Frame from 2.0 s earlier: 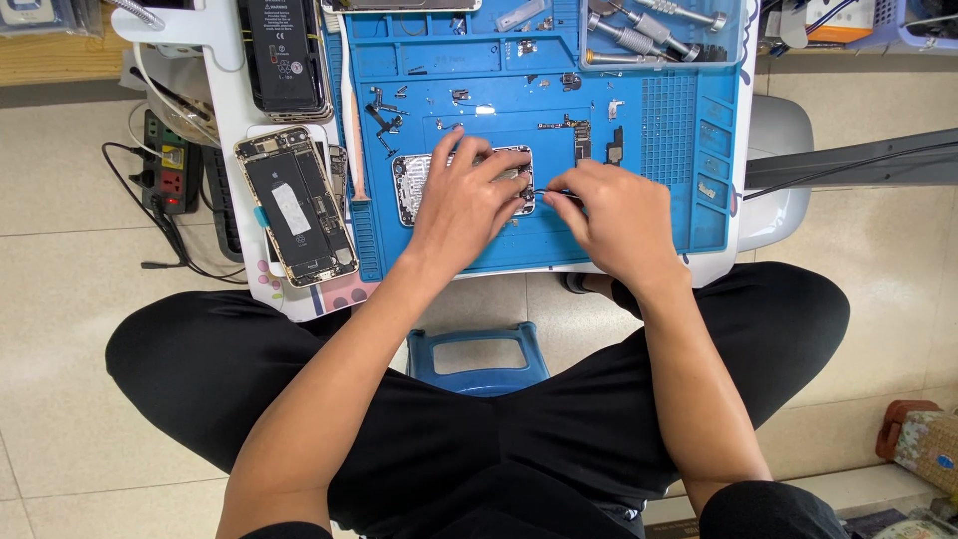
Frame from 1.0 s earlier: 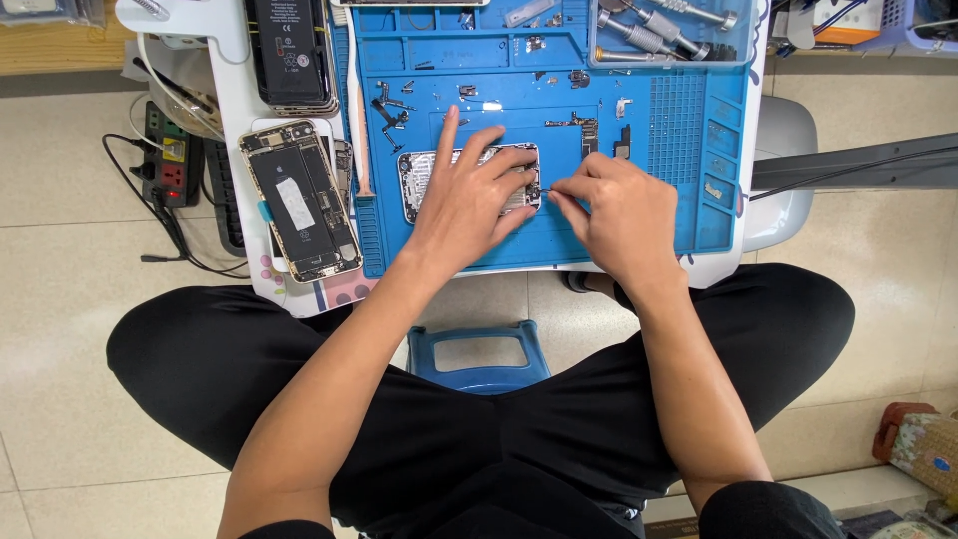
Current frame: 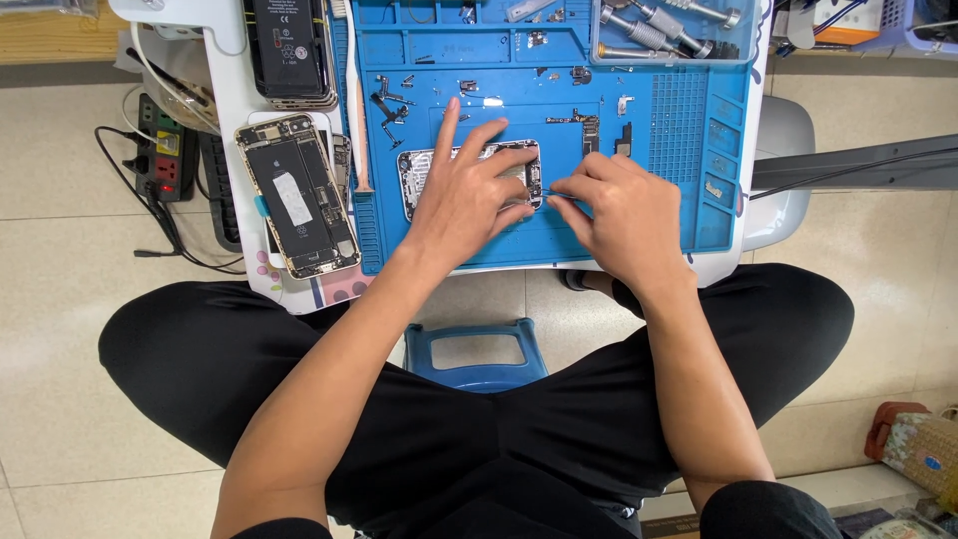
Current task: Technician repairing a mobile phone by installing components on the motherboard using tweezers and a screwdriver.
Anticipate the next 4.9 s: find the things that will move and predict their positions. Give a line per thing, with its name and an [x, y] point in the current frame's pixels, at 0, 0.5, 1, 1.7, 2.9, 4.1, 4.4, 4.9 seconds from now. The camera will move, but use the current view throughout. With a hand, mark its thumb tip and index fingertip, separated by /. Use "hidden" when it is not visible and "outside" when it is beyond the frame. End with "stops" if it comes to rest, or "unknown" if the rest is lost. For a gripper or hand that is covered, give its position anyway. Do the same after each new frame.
curved metal tweezers: hidden hidden hidden [565, 218] [560, 223] [609, 161] [606, 161] [575, 171]
left hand: [536, 211]/[523, 199] [529, 213]/[525, 200] [525, 213]/[526, 202] [526, 215]/[528, 202] [525, 210]/[530, 175] [528, 209]/[535, 172] [528, 209]/[534, 177] [526, 209]/[533, 193]
right hand: [558, 189]/[557, 191] [552, 202]/[555, 190] [552, 203]/[555, 191] [541, 225]/[543, 206] [551, 229]/[540, 200] [598, 154]/[591, 146] [594, 157]/[589, 152] [572, 174]/[565, 171]

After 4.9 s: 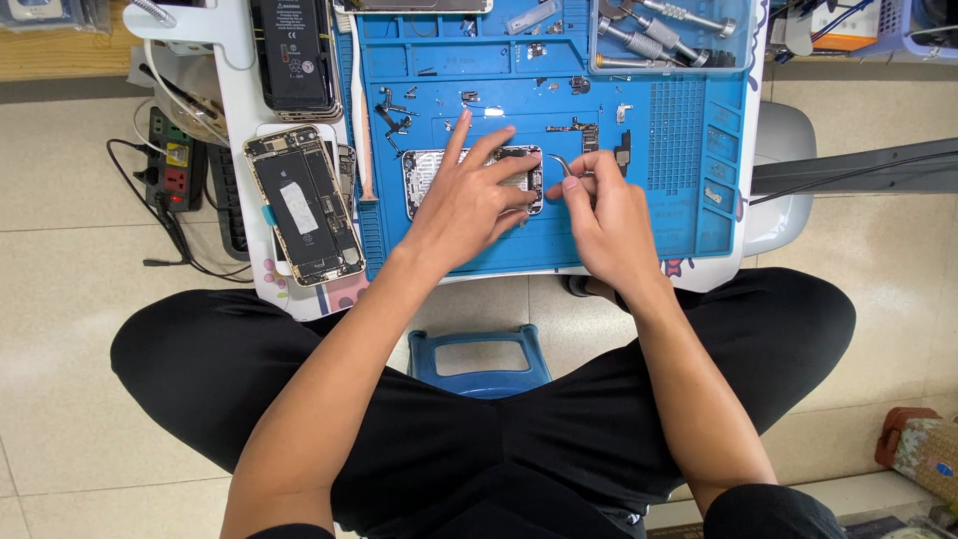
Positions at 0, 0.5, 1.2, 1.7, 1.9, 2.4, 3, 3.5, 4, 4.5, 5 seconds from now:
curved metal tweezers: [575, 178] [579, 173] [579, 174] [578, 175] [578, 175] [577, 175] [575, 176] [576, 171] [580, 179] [564, 179] [624, 170]
right hand: [572, 182]/[566, 178] [583, 175]/[571, 172] [580, 181]/[567, 177] [578, 180]/[566, 176] [579, 180]/[566, 176] [576, 178]/[566, 175] [575, 177]/[564, 174] [578, 173]/[563, 170] [561, 179]/[569, 178] [549, 191]/[559, 179] [611, 170]/[623, 142]

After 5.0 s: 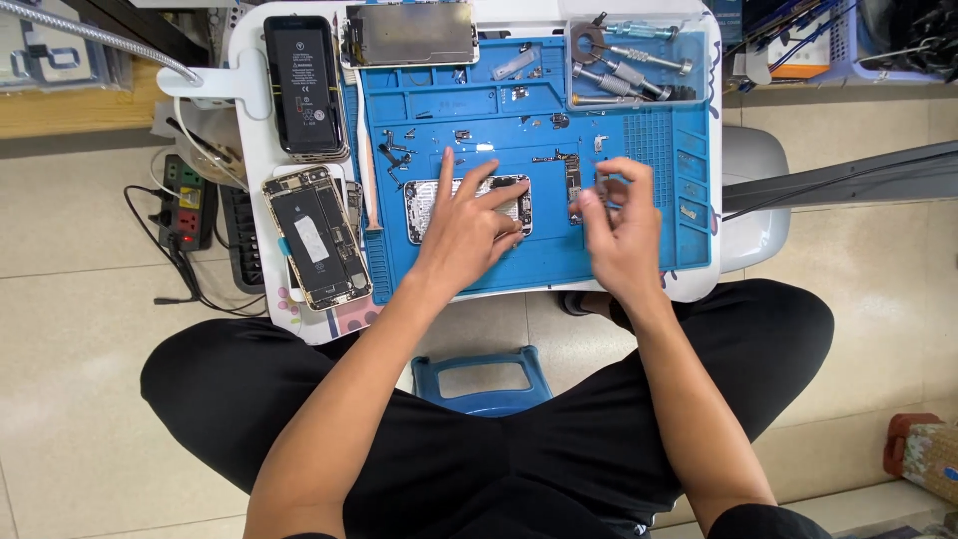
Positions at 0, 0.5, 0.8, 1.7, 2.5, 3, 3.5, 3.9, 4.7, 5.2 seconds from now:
curved metal tweezers: [602, 195] [717, 235] [707, 243] [672, 244] [681, 244] [612, 181] [594, 177] [590, 185] [602, 186] [583, 216]
left hand: [522, 237]/[521, 231] [524, 239]/[520, 232] [526, 236]/[522, 231] [524, 238]/[521, 233] [525, 236]/[521, 232] [528, 236]/[518, 233] [533, 219]/[528, 216] [523, 196]/[525, 193] stops
right hand: [591, 195]/[599, 171] [705, 230]/[711, 222] [664, 230]/[666, 225] [643, 233]/[648, 233] [648, 230]/[652, 230] [574, 182]/[576, 181] [558, 172]/[560, 174] [545, 192]/[547, 193] [555, 188]/[562, 181] [548, 195]/[539, 199]

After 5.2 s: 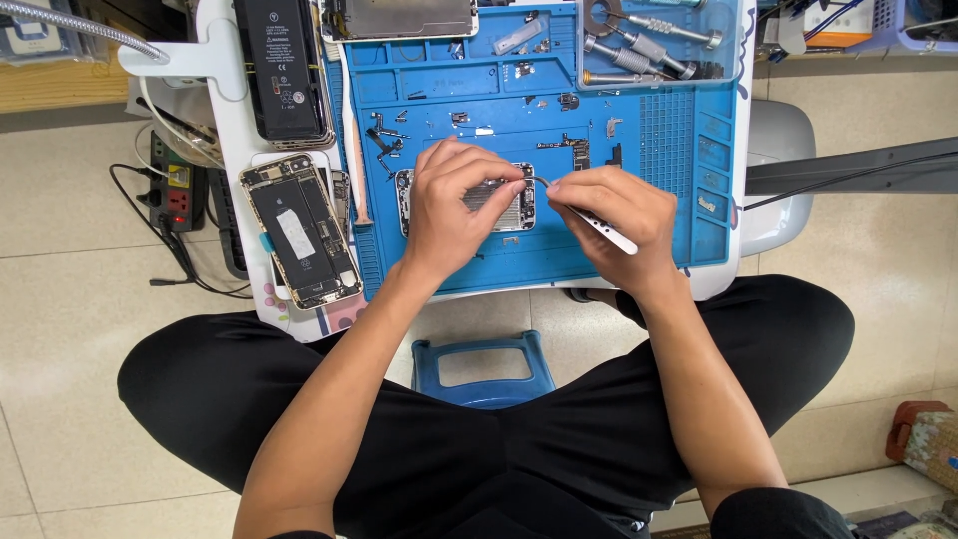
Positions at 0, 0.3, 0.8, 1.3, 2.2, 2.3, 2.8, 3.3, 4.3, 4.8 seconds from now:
curved metal tweezers: [588, 217] [585, 220] [582, 222] [581, 222] [590, 189] [589, 188] [584, 181] [573, 184] stops
left hand: [522, 181]/[523, 178] [521, 183]/[522, 178] [520, 183]/[524, 178] [518, 184]/[522, 180] [518, 184]/[524, 172] [518, 187]/[524, 171] [515, 201]/[522, 180] stops
right hand: [550, 192]/[541, 198] [549, 197]/[536, 203] [551, 200]/[534, 205] [550, 199]/[534, 208] [548, 181]/[547, 175] [549, 181]/[547, 174] [559, 175]/[554, 168] [550, 178]/[548, 172] stops

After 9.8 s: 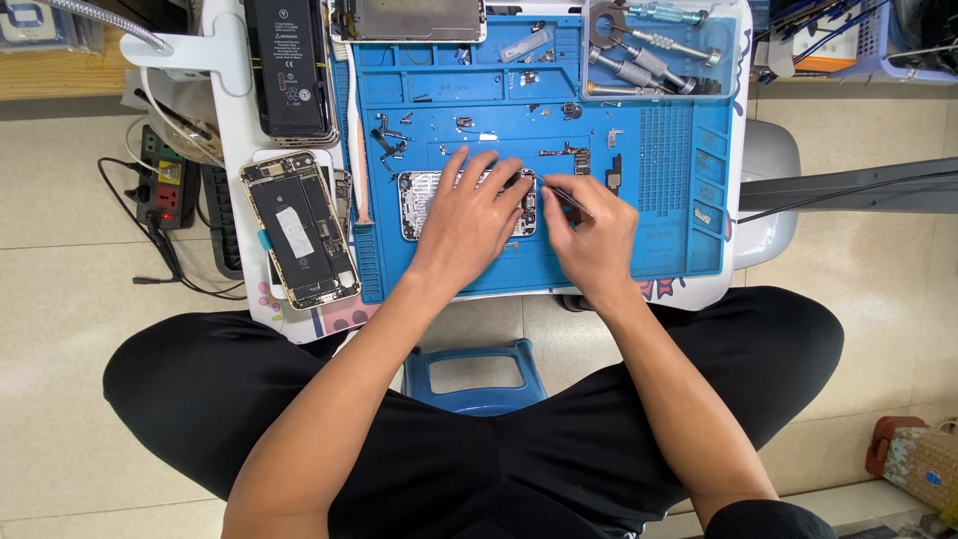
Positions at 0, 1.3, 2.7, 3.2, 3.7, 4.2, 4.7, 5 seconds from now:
curved metal tweezers: [567, 199] [569, 198] [736, 158] [703, 172] [674, 172] [671, 188] [671, 188] hidden
thick silver precision screwdriver: [653, 64] [653, 64] [653, 64] [653, 64] [653, 64] [651, 63] [669, 52] [661, 118]
right hand: [547, 187]/[544, 181] [547, 187]/[546, 181] [759, 175]/[754, 113] [701, 179]/[710, 164] [674, 190]/[684, 175] [675, 68]/[680, 58] [696, 61]/[699, 64] [673, 102]/[675, 109]

